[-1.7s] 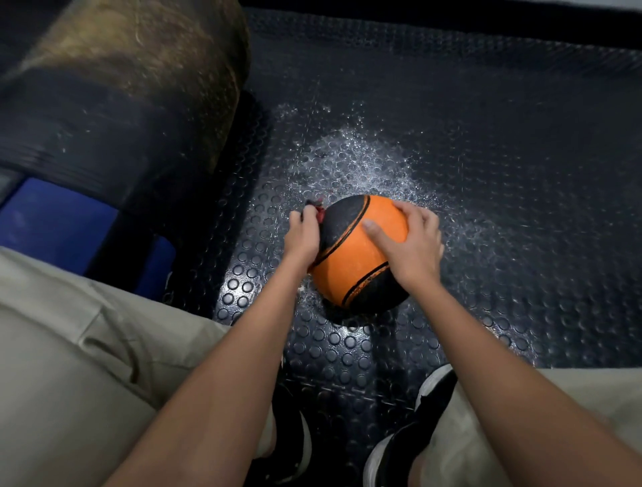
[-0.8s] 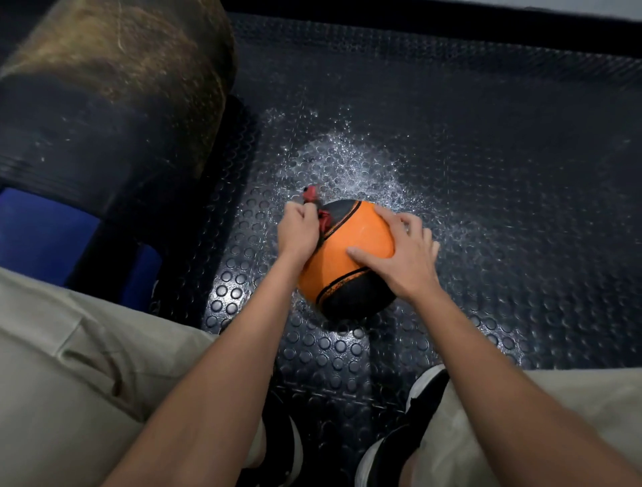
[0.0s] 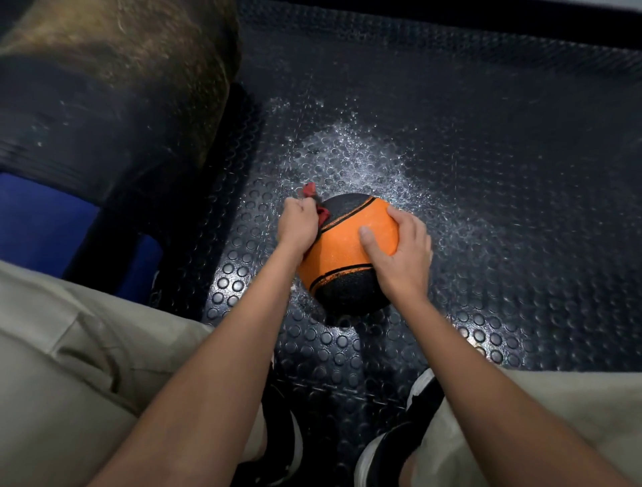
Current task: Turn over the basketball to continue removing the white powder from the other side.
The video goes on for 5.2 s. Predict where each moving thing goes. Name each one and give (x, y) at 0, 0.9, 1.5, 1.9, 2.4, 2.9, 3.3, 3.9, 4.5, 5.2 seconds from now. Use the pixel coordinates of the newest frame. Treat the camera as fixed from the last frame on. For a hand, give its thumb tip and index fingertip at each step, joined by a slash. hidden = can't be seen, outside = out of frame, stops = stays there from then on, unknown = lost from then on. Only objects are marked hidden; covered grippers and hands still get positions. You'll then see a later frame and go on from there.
red and black cloth: (317, 209) (299, 226) (303, 220) (314, 218) (344, 198) (327, 207) (307, 223) (303, 216) (300, 229) (324, 199)
left hand: (307, 198)/(312, 210) (292, 220)/(307, 236) (295, 216)/(306, 229) (307, 214)/(316, 228) (335, 187)/(335, 203) (314, 204)/(319, 216) (304, 216)/(316, 230) (304, 207)/(318, 220) (297, 225)/(312, 237) (313, 194)/(316, 207)
right hand: (365, 227)/(388, 209) (370, 230)/(391, 211) (368, 224)/(392, 214) (385, 217)/(389, 201) (395, 217)/(405, 204) (392, 222)/(395, 210) (389, 217)/(391, 199) (369, 221)/(387, 203) (379, 221)/(399, 209) (367, 215)/(395, 205)

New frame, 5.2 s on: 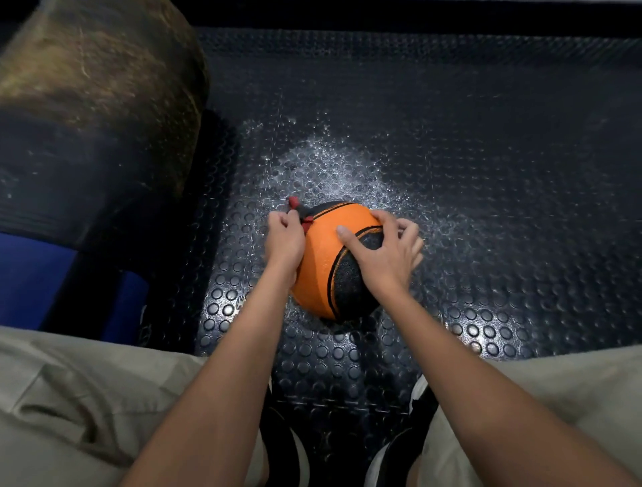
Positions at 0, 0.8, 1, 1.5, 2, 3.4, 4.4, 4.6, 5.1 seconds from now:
red and black cloth: (301, 215) (290, 234) (313, 212) (302, 219) (304, 211) (307, 218) (336, 219) (334, 212) (420, 212)
left hand: (289, 211)/(294, 224) (280, 230)/(290, 243) (300, 205)/(302, 218) (291, 215)/(297, 228) (294, 207)/(298, 221) (294, 214)/(300, 227) (273, 204)/(287, 210) (283, 218)/(293, 216) (292, 220)/(289, 216)
right hand: (342, 227)/(370, 213) (361, 220)/(389, 212) (361, 218)/(391, 215) (364, 219)/(389, 215) (346, 215)/(367, 200) (345, 212)/(382, 216) (325, 209)/(350, 199) (317, 224)/(332, 211) (442, 192)/(434, 197)

